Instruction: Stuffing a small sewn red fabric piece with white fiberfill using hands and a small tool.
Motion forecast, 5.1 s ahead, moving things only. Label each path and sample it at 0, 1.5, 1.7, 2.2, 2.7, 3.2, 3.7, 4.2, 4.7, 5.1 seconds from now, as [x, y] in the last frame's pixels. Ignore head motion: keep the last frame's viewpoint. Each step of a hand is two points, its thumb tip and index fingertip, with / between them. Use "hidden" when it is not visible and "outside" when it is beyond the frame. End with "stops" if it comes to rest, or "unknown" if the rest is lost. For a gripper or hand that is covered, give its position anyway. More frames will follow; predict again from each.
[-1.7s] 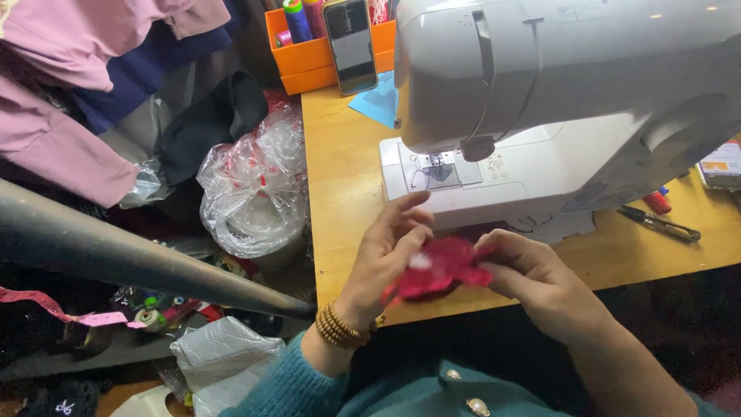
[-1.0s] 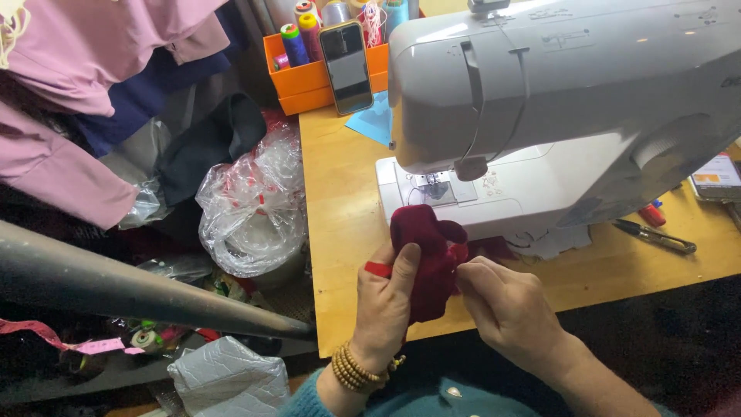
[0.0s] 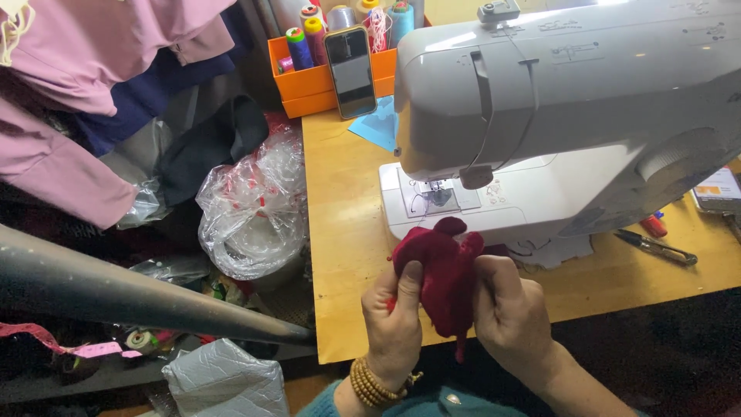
red velvet fabric piece with ribbon loop: [443, 275] [439, 269] [449, 279] [459, 278] [443, 265] [457, 264] [458, 261] [462, 271] [471, 276] [462, 277]
left hand: [416, 267]/[428, 249] [419, 249]/[425, 236] [433, 252]/[440, 239] [469, 278]/[452, 247] [431, 253]/[431, 228] [440, 260]/[443, 235] [453, 276]/[444, 288] [443, 267]/[437, 236] [461, 293]/[440, 283] [447, 266]/[444, 259]
right hand: [479, 278]/[473, 274] [503, 283]/[498, 280] [494, 289]/[489, 282] [493, 282]/[485, 272] [491, 278]/[489, 278] [482, 284]/[481, 290] [486, 268]/[476, 270] [496, 282]/[471, 250] [478, 287]/[478, 249] [491, 283]/[464, 262]

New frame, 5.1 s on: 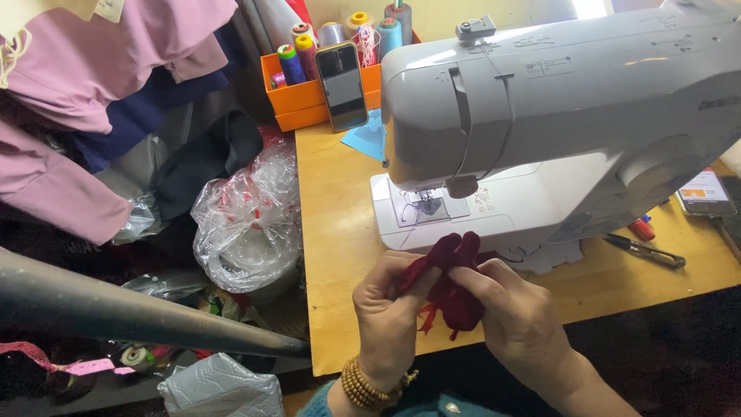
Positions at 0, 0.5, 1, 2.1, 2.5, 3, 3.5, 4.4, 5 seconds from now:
red velvet fabric piece with ribbon loop: [450, 284] [459, 274] [444, 277] [410, 271] [429, 289] [427, 270] [421, 273] [434, 320] [422, 323]
left hand: [435, 273]/[431, 266] [455, 285]/[439, 298] [434, 267]/[434, 253] [375, 249]/[385, 226] [420, 248]/[421, 240] [405, 300]/[398, 290] [399, 295]/[415, 290] [408, 301]/[400, 308] [390, 284]/[389, 282]
right hand: [479, 289]/[451, 269] [473, 286]/[465, 259] [474, 287]/[452, 249] [513, 280]/[507, 260] [446, 271]/[427, 260] [447, 248]/[444, 246] [445, 248]/[442, 256] [447, 283]/[442, 283] [442, 300]/[433, 291]

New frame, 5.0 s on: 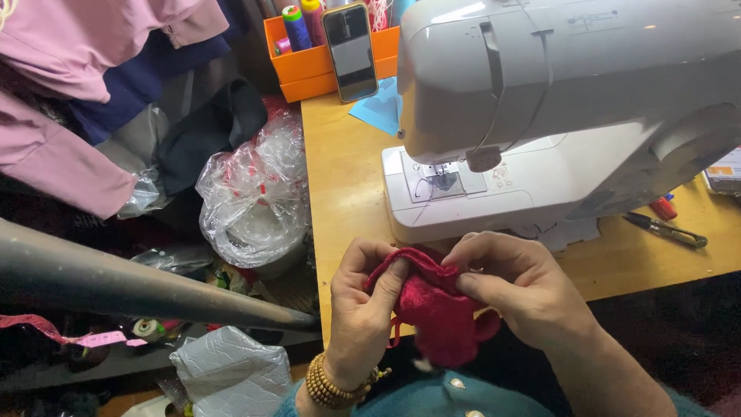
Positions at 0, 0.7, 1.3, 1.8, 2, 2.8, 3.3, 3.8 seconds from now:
red velvet fabric piece with ribbon loop: [438, 303] [424, 249] [438, 240] [436, 244] [432, 236] [423, 254] [417, 247] [426, 316]
left hand: [404, 264]/[404, 262] [446, 276]/[433, 265] [430, 269]/[438, 265] [427, 260]/[431, 259] [430, 266]/[419, 262] [415, 271]/[425, 265] [441, 272]/[414, 286] [443, 298]/[435, 293]
right hand: [459, 281]/[450, 271] [454, 262]/[454, 262] [439, 270]/[437, 260] [451, 257]/[455, 265] [443, 263]/[446, 273] [445, 266]/[445, 271] [432, 282]/[440, 294] [448, 295]/[431, 278]

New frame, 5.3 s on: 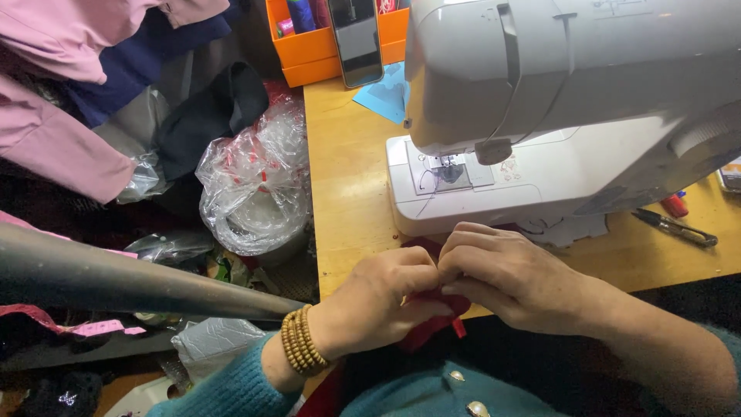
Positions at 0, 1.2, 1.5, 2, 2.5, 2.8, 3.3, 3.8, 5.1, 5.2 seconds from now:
red velvet fabric piece with ribbon loop: [435, 310] [439, 249] [425, 249] [423, 263] [425, 248] [432, 266] [429, 247] [417, 236] stops
left hand: [448, 311]/[453, 292] [468, 291]/[458, 272] [453, 272]/[461, 261] [466, 284]/[466, 285] [463, 275]/[465, 265] [479, 294]/[479, 292] [475, 279]/[475, 271] [441, 259]/[430, 222] [456, 268]/[442, 250] [458, 268]/[440, 251]
right hand: [447, 282]/[445, 287] [461, 199]/[442, 196] [448, 227]/[458, 244] [439, 227]/[448, 240] [446, 213]/[454, 224] [443, 222]/[451, 236] [457, 210]/[460, 217] [456, 213]/[458, 218] stops

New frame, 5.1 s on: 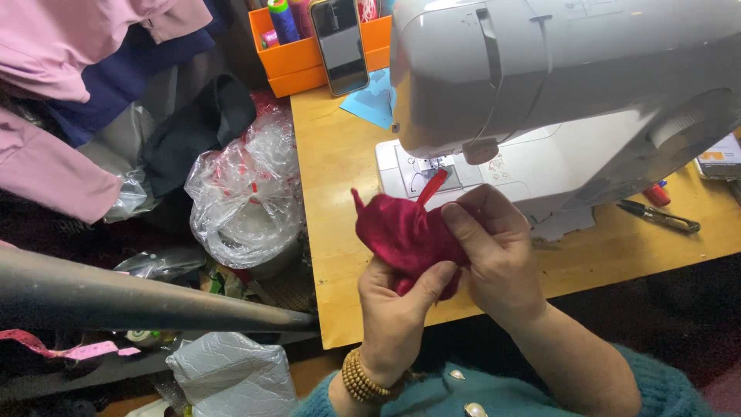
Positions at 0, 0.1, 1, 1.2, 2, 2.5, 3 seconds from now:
red velvet fabric piece with ribbon loop: [409, 237] [410, 235] [412, 230] [419, 228] [433, 246] [417, 246] [433, 250]
left hand: [451, 268]/[436, 251] [453, 267]/[434, 252] [452, 261]/[420, 219] [456, 257]/[439, 228] [482, 279]/[472, 279] [449, 271]/[453, 254] [470, 279]/[472, 283]
right hand: [450, 211]/[448, 214] [448, 209]/[447, 213] [447, 196]/[449, 206] [459, 195]/[451, 196] [452, 195]/[454, 204] [432, 216]/[425, 221] [439, 231]/[430, 230]

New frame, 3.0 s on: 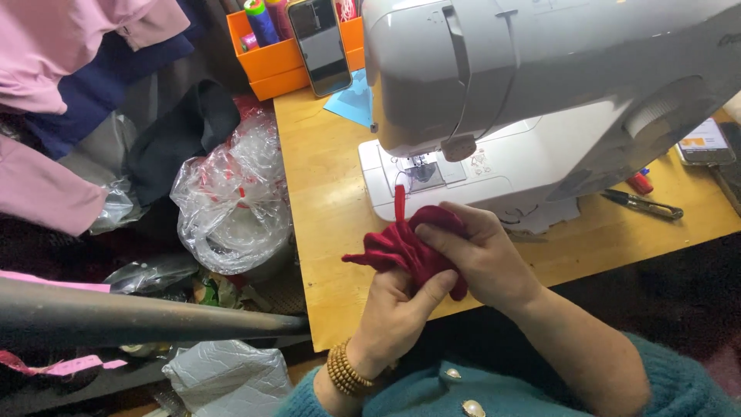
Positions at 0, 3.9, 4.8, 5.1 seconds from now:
red velvet fabric piece with ribbon loop: [415, 249] [392, 196] [417, 238] [410, 241]
left hand: [452, 277]/[455, 280] [415, 210]/[420, 200] [446, 257]/[446, 268] [438, 256]/[440, 256]
right hand: [420, 230]/[410, 230] [667, 144]/[634, 125] [435, 199]/[438, 210] [432, 197]/[430, 208]

